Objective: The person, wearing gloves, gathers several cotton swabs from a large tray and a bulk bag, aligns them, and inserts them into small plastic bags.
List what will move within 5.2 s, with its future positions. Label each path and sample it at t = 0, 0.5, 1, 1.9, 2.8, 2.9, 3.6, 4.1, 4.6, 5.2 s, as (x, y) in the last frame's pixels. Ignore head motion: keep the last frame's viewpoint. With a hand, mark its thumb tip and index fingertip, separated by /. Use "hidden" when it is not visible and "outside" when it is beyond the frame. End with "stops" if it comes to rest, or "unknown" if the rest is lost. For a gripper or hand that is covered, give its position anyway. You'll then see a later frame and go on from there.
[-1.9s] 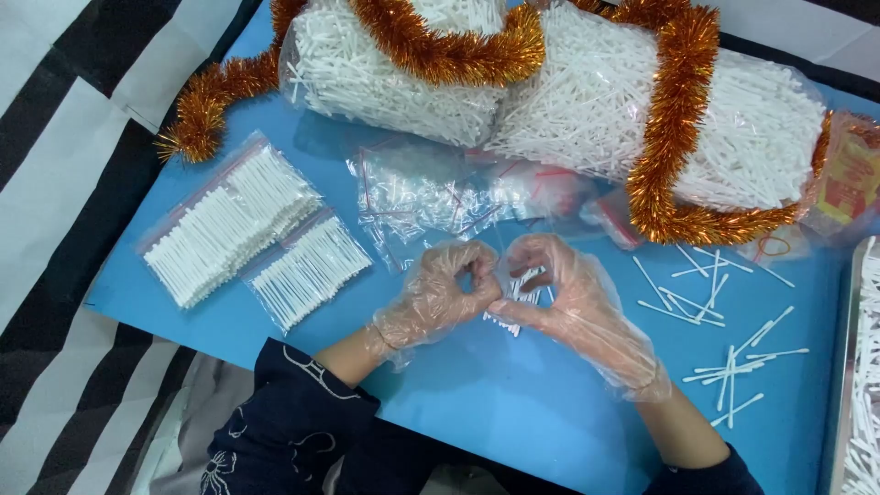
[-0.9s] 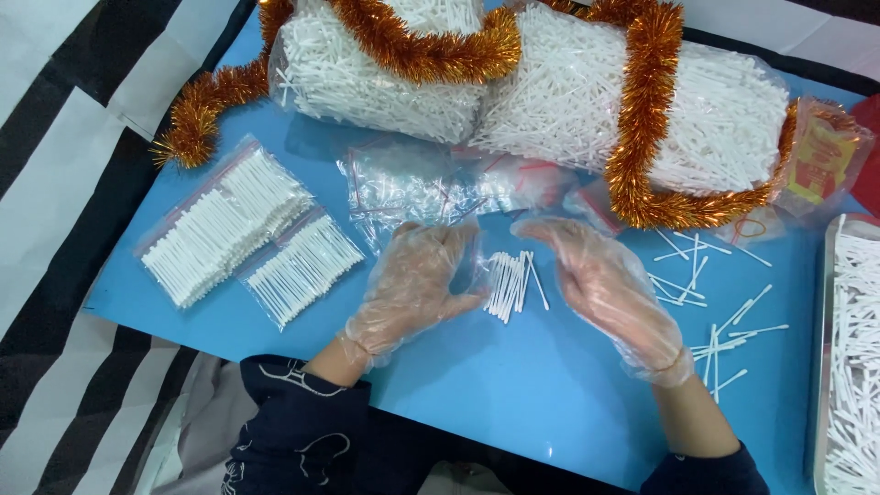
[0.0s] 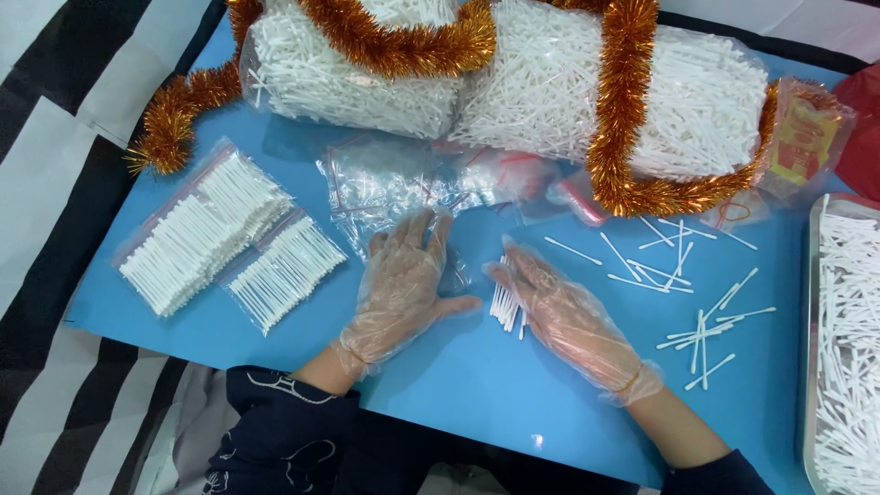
aligned bundle of cotton swabs: (507, 302) (521, 284) (529, 277) (540, 282) (524, 305) (531, 304) (515, 309) (520, 305) (508, 298) (537, 274)
left hand: (479, 309)/(444, 217) (557, 330)/(492, 303) (553, 308)/(507, 302) (507, 312)/(494, 308) (497, 281)/(492, 275) (540, 264)/(533, 259) (550, 324)/(539, 315) (535, 325)/(528, 297) (513, 326)/(521, 230) (484, 305)/(449, 253)
right hand: (526, 311)/(483, 265) (577, 272)/(583, 270) (551, 295)/(538, 271) (558, 293)/(545, 265) (539, 329)/(539, 320) (533, 315)/(534, 299) (515, 299)/(501, 276) (535, 316)/(524, 276) (533, 303)/(523, 297) (538, 294)/(551, 274)

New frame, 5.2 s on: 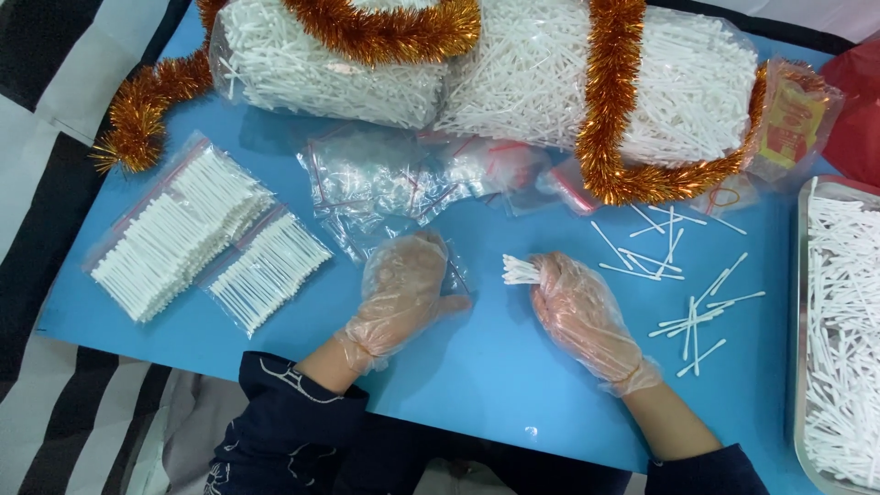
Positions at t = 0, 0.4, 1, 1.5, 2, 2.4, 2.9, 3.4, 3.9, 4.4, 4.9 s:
small clear zip bag: (433, 272) (464, 282) (479, 267) (490, 280) (490, 282) (495, 282) (500, 282) (505, 273) (519, 273) (515, 276) (513, 283)
aligned bundle of cotton swabs: (525, 271) (526, 272) (526, 272) (513, 282) (507, 285) (517, 282) (511, 282) (512, 276) (523, 274) (516, 279) (513, 286)
left hand: (472, 305)/(435, 252) (483, 331)/(463, 250) (507, 305)/(494, 242) (519, 311)/(512, 250) (527, 306)/(512, 241) (528, 303)/(518, 244) (527, 313)/(519, 241) (537, 324)/(518, 232) (518, 257)/(530, 251) (520, 256)/(533, 256) (524, 254)/(534, 265)
right hand: (527, 291)/(539, 269) (526, 291)/(540, 272) (530, 289)/(542, 275) (537, 300)/(538, 292) (538, 294)/(523, 271) (530, 307)/(519, 261) (525, 311)/(542, 253) (537, 275)/(531, 269) (543, 274)/(548, 248) (540, 277)/(548, 258) (530, 275)/(529, 272)

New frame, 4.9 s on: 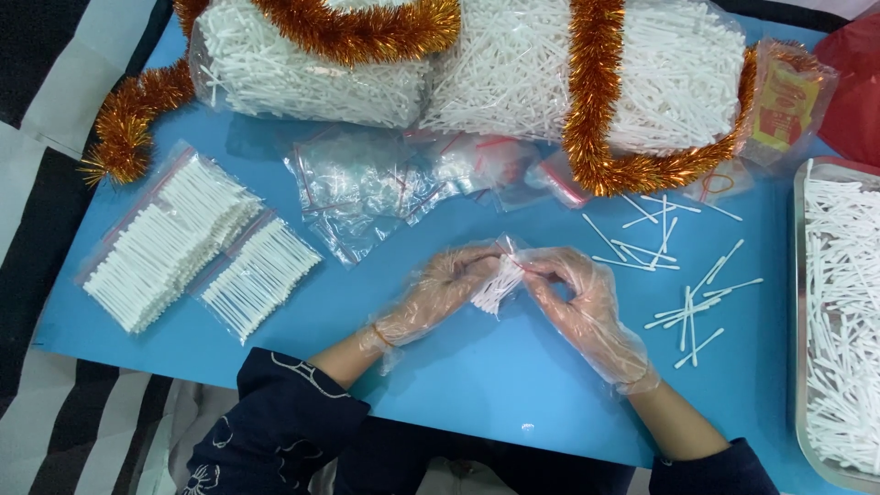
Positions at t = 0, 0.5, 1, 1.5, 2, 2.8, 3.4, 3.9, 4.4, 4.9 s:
left hand: (506, 250)/(518, 262) (532, 304)/(505, 298) (518, 271)/(513, 265) (517, 280)/(511, 286) (501, 274)/(504, 282) (515, 281)/(505, 289) (513, 283)/(505, 285) (517, 295)/(512, 291) (511, 300)/(505, 298) (500, 293)/(502, 295)
right hand: (515, 271)/(514, 269) (521, 278)/(518, 276) (529, 270)/(527, 266) (525, 273)/(526, 255) (518, 279)/(517, 262) (518, 279)/(525, 244) (508, 289)/(507, 274) (507, 277)/(514, 280) (513, 270)/(512, 261) (528, 273)/(525, 264)

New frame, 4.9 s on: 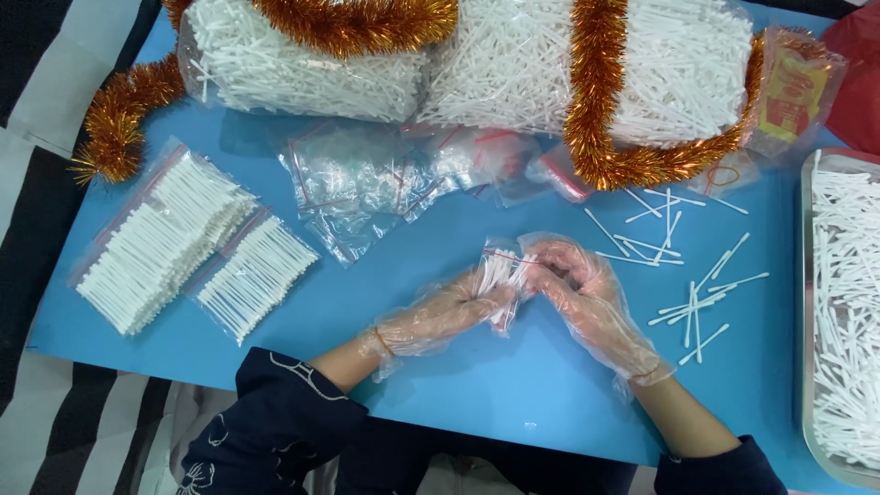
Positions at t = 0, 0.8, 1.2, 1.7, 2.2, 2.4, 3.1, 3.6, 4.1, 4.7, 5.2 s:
small clear zip bag: (502, 285) (509, 288) (518, 294) (518, 297) (513, 294) (508, 292) (508, 295) (508, 293) (501, 306) (512, 322) (504, 301)
aligned bundle of cotton swabs: (502, 286) (509, 289) (518, 296) (515, 302) (513, 300) (508, 297) (508, 299) (508, 297) (501, 311) (512, 327) (504, 308)
left hand: (500, 292)/(501, 294) (537, 292)/(506, 312) (523, 294)/(488, 324) (526, 293)/(494, 320) (522, 300)/(497, 317) (507, 295)/(491, 310) (503, 289)/(502, 301) (518, 296)/(522, 286) (496, 266)/(496, 283) (506, 292)/(508, 298) (498, 259)/(493, 268)
right hand: (528, 271)/(525, 262) (517, 285)/(517, 268) (521, 291)/(521, 269) (507, 303)/(507, 283) (508, 293)/(508, 284) (499, 300)/(498, 279) (523, 280)/(519, 274) (525, 279)/(522, 264) (517, 273)/(507, 279) (514, 286)/(510, 287) (523, 275)/(528, 293)

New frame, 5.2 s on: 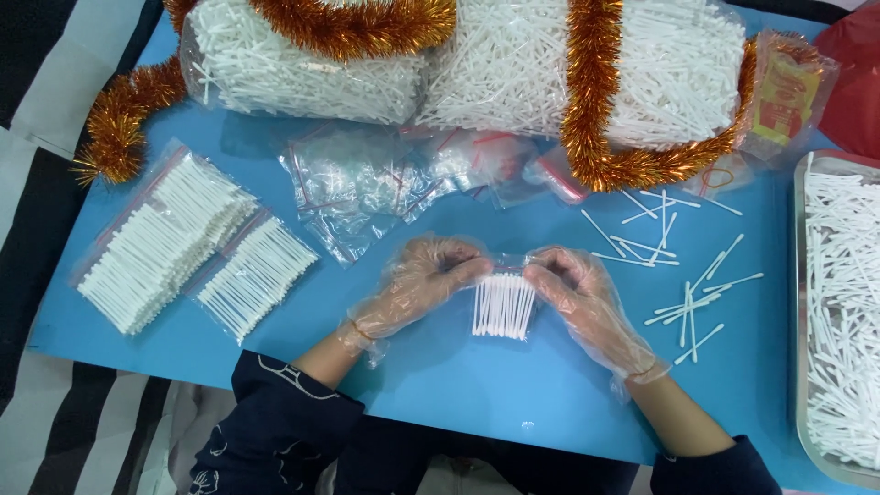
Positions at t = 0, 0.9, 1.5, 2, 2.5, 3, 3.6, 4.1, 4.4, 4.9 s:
small clear zip bag: (502, 298) (491, 295) (454, 307) (335, 302) (229, 299) (235, 311) (246, 301) (232, 300) stops
aligned bundle of cotton swabs: (502, 305) (491, 300) (455, 315) (336, 306) (231, 303) (237, 314) (248, 304) (234, 303) stops
left hand: (496, 257)/(491, 266) (505, 290)/(498, 303) (455, 316)/(447, 315) (275, 309)/(289, 293) (156, 318)/(137, 293) (173, 320)/(141, 304) (229, 336)/(191, 300) (232, 352)/(198, 308) (320, 346)/(299, 300) (568, 340)/(556, 260)
right hand: (521, 273)/(525, 290) (518, 278)/(508, 277) (436, 324)/(445, 333) (309, 307)/(327, 310) (197, 299)/(200, 285) (211, 310)/(203, 278) (234, 322)/(220, 278) (261, 325)/(218, 292) (340, 323)/(315, 281) (559, 319)/(569, 268)

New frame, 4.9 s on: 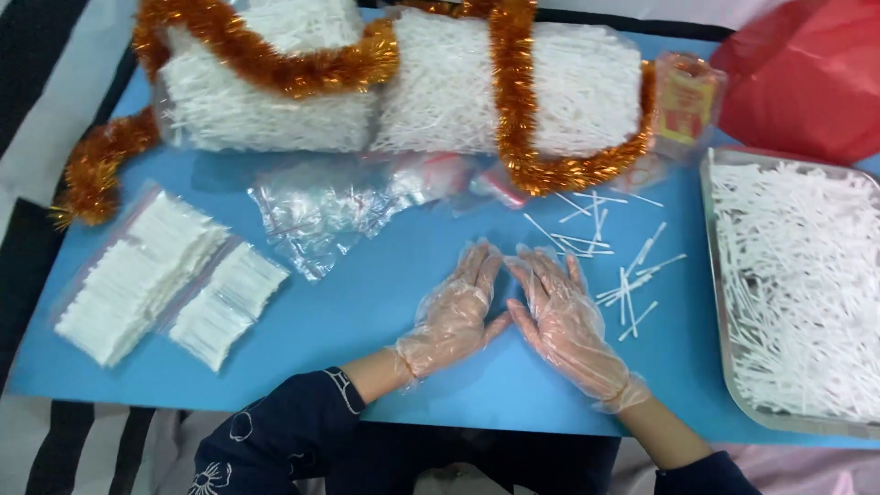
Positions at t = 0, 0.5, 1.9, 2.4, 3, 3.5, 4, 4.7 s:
bunch of loose cotton swabs: (628, 286) (628, 286) (604, 252) (584, 253) (577, 216) (571, 201) (580, 198) (619, 240)
left hand: (513, 320)/(497, 251) (628, 298)/(618, 216) (627, 285)/(610, 228) (588, 254)/(595, 251) (613, 218)/(610, 227) (593, 206)/(600, 221) (609, 208)/(612, 222) (650, 228)/(647, 245)
right hand: (508, 305)/(511, 259) (614, 292)/(684, 243) (619, 265)/(634, 229) (614, 269)/(614, 253) (633, 241)/(630, 227) (576, 271)/(586, 239) (626, 259)/(635, 252) (613, 247)/(635, 227)

